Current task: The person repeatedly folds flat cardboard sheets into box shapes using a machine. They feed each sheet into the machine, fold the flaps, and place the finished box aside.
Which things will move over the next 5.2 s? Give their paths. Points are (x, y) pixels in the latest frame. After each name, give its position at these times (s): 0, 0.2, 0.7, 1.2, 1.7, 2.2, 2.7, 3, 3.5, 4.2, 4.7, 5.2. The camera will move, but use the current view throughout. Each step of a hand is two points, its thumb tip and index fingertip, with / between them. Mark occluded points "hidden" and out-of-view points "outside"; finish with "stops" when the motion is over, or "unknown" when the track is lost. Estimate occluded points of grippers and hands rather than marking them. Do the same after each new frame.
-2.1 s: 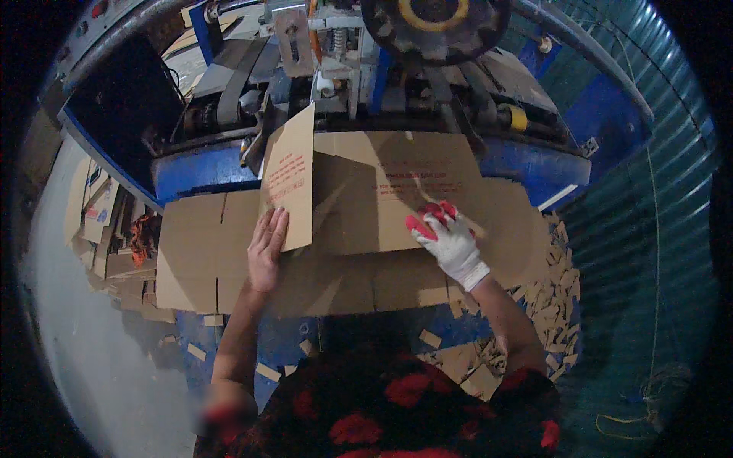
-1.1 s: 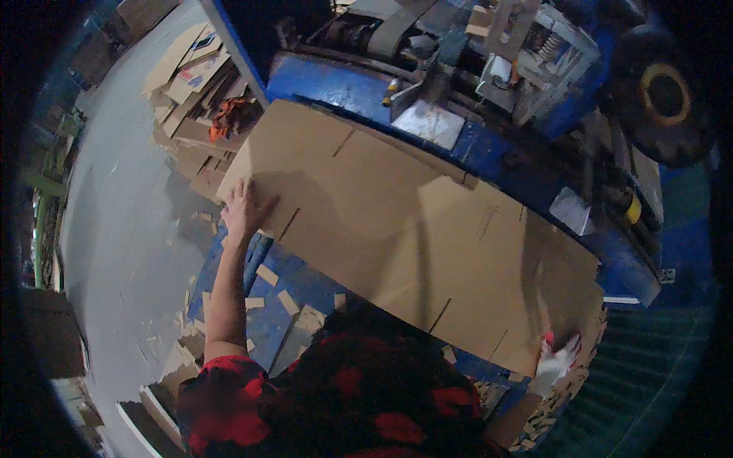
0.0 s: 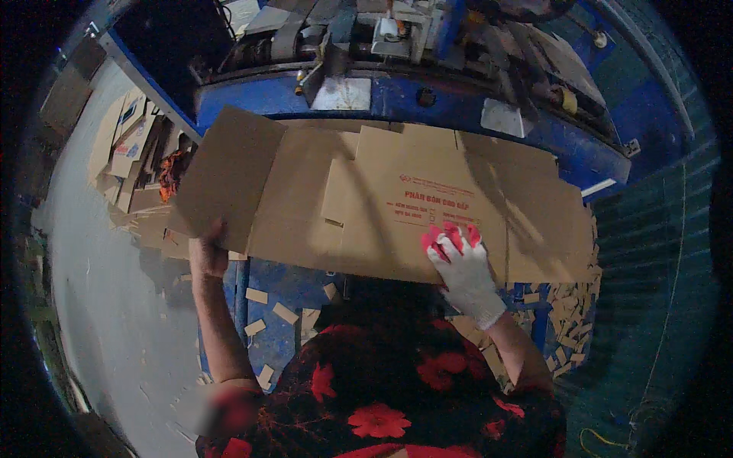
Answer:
printed cardboard box sheet: (361, 204) (368, 201) (415, 138) (359, 50) hidden hidden hidden hidden hidden hidden hidden hidden
printed cardboard box sheet: (538, 218) (538, 218) (538, 218) (538, 218) (448, 205) (477, 204) (433, 157) (433, 93) (348, 3) hidden hidden hidden
left hand: (216, 219)/(210, 203) (227, 219)/(217, 194) (328, 159)/(340, 125) (352, 70)/(355, 48) (212, 234)/(191, 227) (222, 226)/(206, 217) (323, 202)/(327, 169) (341, 132)/(342, 99) (342, 84)/(344, 64) outside unknown
right hand: (439, 288)/(430, 249) (460, 280)/(446, 248) (483, 182)/(469, 162) (475, 85)/(474, 64) (522, 271)/(556, 255) (552, 274)/(566, 259) (478, 230)/(464, 213) (478, 160)/(461, 142) (499, 109)/(504, 87) (549, 235)/(571, 241) (546, 232)/(578, 256) (554, 233)/(581, 255)

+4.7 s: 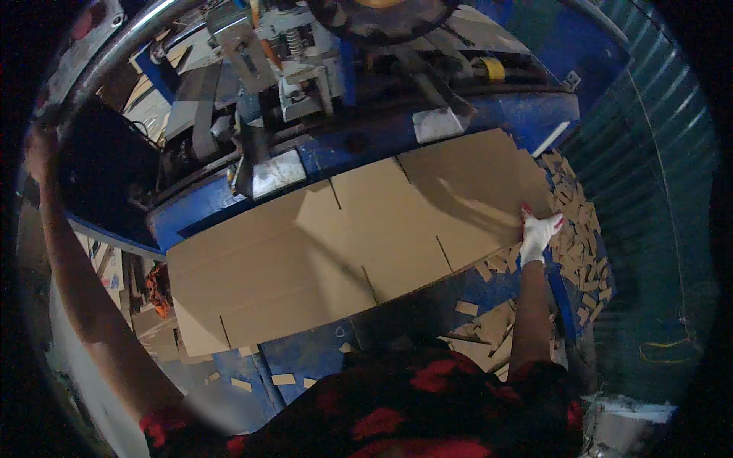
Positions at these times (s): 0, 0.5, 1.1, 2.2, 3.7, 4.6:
printed cardboard box sheet: (349, 240) (345, 238) (326, 237) (366, 238) hidden hidden
printed cardboard box sheet: hidden hidden hidden (219, 295) (364, 268) (367, 257)
right hand: (522, 208)/(562, 215) (530, 205)/(564, 212) (563, 203)/(569, 192) (465, 299)/(444, 278) (499, 263)/(501, 228) (464, 301)/(443, 281)

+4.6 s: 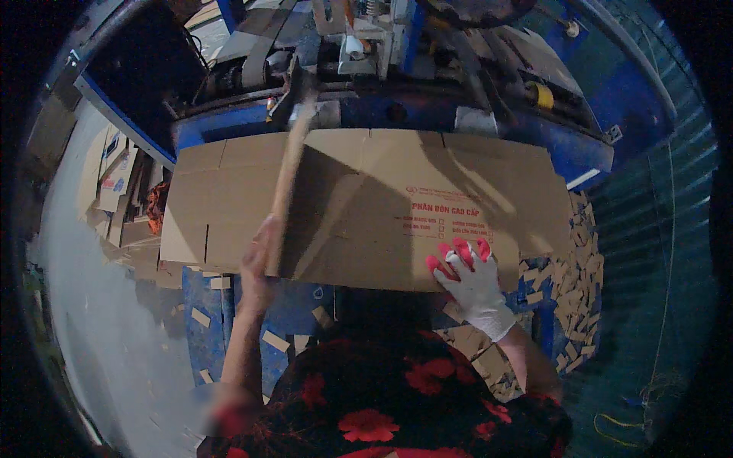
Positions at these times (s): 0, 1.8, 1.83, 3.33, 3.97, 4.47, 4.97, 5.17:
printed cardboard box sheet: (223, 206) (399, 234) (403, 235) hidden hidden hidden hidden hidden
printed cardboard box sheet: hidden (375, 156) (375, 156) (375, 156) (430, 215) (418, 223) (321, 225) (384, 217)
left hand: (278, 260)/(265, 226) (182, 255)/(161, 255) (184, 256)/(163, 256) (332, 106)/(339, 90) (172, 241)/(161, 241) (156, 231)/(139, 225) (158, 240)/(162, 225) (251, 278)/(239, 245)
right hand: (454, 294)/(440, 266) (589, 290)/(599, 279) (599, 290)/(610, 279) (469, 100)/(466, 73) (548, 270)/(580, 267) (576, 263)/(601, 264) (562, 250)/(571, 232) (537, 277)/(550, 256)

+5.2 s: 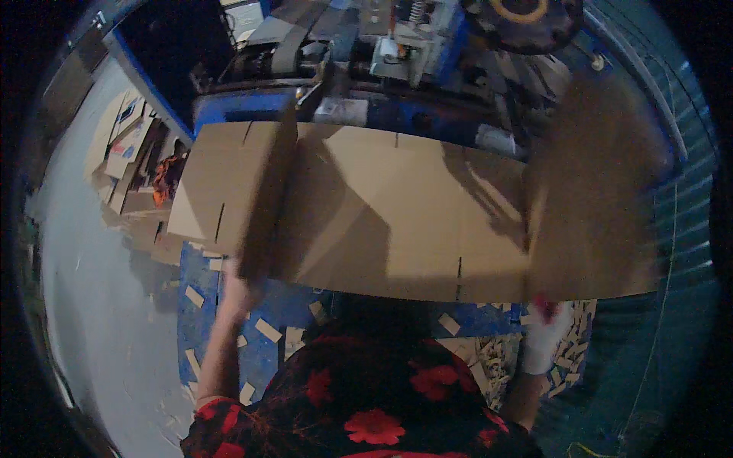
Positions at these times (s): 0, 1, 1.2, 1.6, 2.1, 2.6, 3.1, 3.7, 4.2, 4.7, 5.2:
printed cardboard box sheet: (412, 218) (371, 48) hidden hidden hidden hidden hidden hidden hidden hidden hidden
printed cardboard box sheet: (218, 183) (218, 183) (218, 183) (401, 238) (422, 238) (390, 220) (425, 138) (377, 55) hidden hidden hidden
printed cardboard box sheet: hidden hidden hidden hidden (409, 152) (409, 152) (409, 152) (409, 152) (341, 214) (424, 243) (394, 227)
left hand: (256, 263)/(249, 228) (363, 95)/(364, 80) (278, 155)/(273, 142) (182, 223)/(161, 214) (169, 246)/(168, 214) (253, 244)/(243, 212) (325, 163)/(329, 127) (353, 90)/(355, 75) (217, 225)/(186, 213) (184, 227)/(168, 227) (270, 251)/(263, 225)
right hand: (537, 297)/(551, 278) (487, 125)/(485, 102) (517, 185)/(535, 162) (547, 307)/(581, 310) (542, 309)/(557, 288) (475, 293)/(460, 268) (493, 197)/(480, 178) (492, 117)/(479, 95) (531, 274)/(550, 249) (577, 313)/(589, 306) (458, 311)/(444, 281)

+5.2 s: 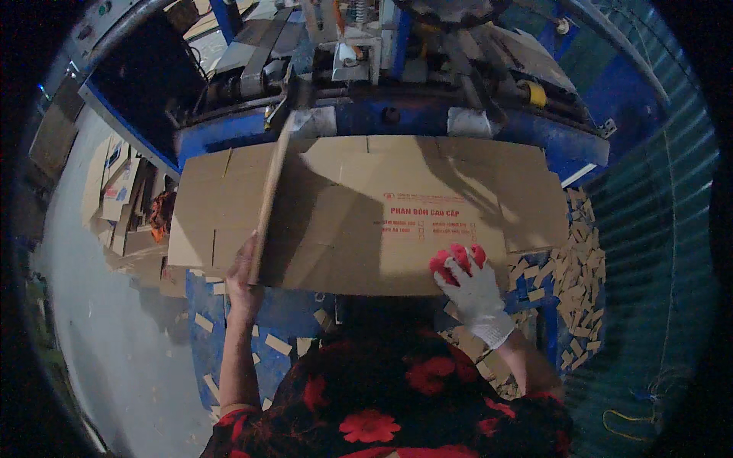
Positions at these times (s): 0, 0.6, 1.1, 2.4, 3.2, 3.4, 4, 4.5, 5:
printed cardboard box sheet: (372, 223) (392, 115) (307, 43) hidden hidden hidden hidden hidden hidden
printed cardboard box sheet: (218, 208) (218, 208) (218, 208) (363, 216) (370, 90) (309, 49) hidden hidden hidden
printed cardboard box sheet: hidden hidden hidden (337, 208) (337, 208) (337, 208) (331, 225) (358, 223) (384, 169)
left hand: (263, 266)/(253, 242) (305, 147)/(310, 120) (304, 133)/(308, 109) (264, 263)/(254, 230) (318, 103)/(320, 79) (334, 95)/(335, 76) (212, 265)/(182, 265) (224, 272)/(200, 250) (299, 219)/(296, 178)
right hand: (456, 297)/(436, 269) (459, 164)/(443, 147) (461, 109)/(456, 81) (462, 288)/(452, 263) (473, 125)/(460, 106) (473, 104)/(464, 82) (570, 268)/(584, 264) (552, 271)/(560, 250) (476, 226)/(458, 205)

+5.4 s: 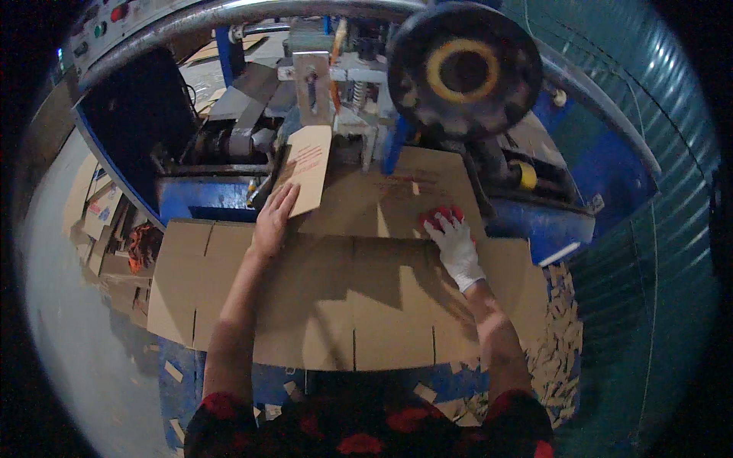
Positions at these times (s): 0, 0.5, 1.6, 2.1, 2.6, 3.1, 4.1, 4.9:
printed cardboard box sheet: (349, 298) (349, 298) (335, 308) (375, 248) (379, 208) (441, 141) hidden hidden
left hand: (285, 212)/(295, 185) (214, 264)/(207, 249) (230, 341)/(226, 316) (277, 295)/(283, 270) (286, 228)/(286, 201) (270, 197)/(280, 182) (178, 292)/(157, 277) (334, 272)/(322, 244)
right hand: (443, 242)/(426, 223) (482, 267)/(506, 233) (413, 382)/(399, 362) (456, 301)/(442, 287) (442, 255)/(427, 239) (439, 208)/(438, 182) (521, 255)/(531, 250) (540, 258)/(540, 258)

